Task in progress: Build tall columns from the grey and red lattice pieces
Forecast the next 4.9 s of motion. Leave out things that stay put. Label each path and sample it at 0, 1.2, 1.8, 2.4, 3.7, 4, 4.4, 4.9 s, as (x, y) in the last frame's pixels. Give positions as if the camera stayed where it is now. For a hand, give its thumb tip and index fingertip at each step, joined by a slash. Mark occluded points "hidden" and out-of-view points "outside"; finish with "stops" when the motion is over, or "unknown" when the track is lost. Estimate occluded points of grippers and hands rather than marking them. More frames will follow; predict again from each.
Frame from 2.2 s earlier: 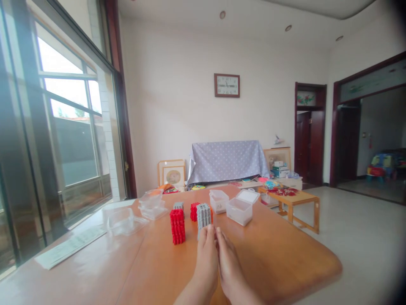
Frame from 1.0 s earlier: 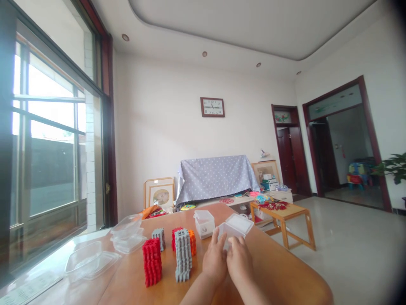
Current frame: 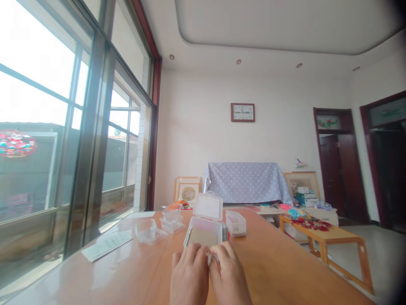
clear plastic box with hinged lid: (205, 234) (167, 246) (162, 248) (162, 247) (162, 251) stops
left hand: (204, 258)/(210, 251) (175, 253)/(174, 255) (174, 248)/(173, 241) (170, 251)/(174, 245) (191, 252)/(195, 245) (191, 253)/(193, 244) (189, 246)/(192, 248) (187, 243)/(191, 254)
right hand: (217, 259)/(210, 259) (192, 262)/(186, 267) (188, 260)/(183, 265) (188, 261)/(185, 267) (186, 259)/(185, 268) (188, 255)/(185, 262) (190, 253)/(189, 265) (192, 252)/(192, 264)

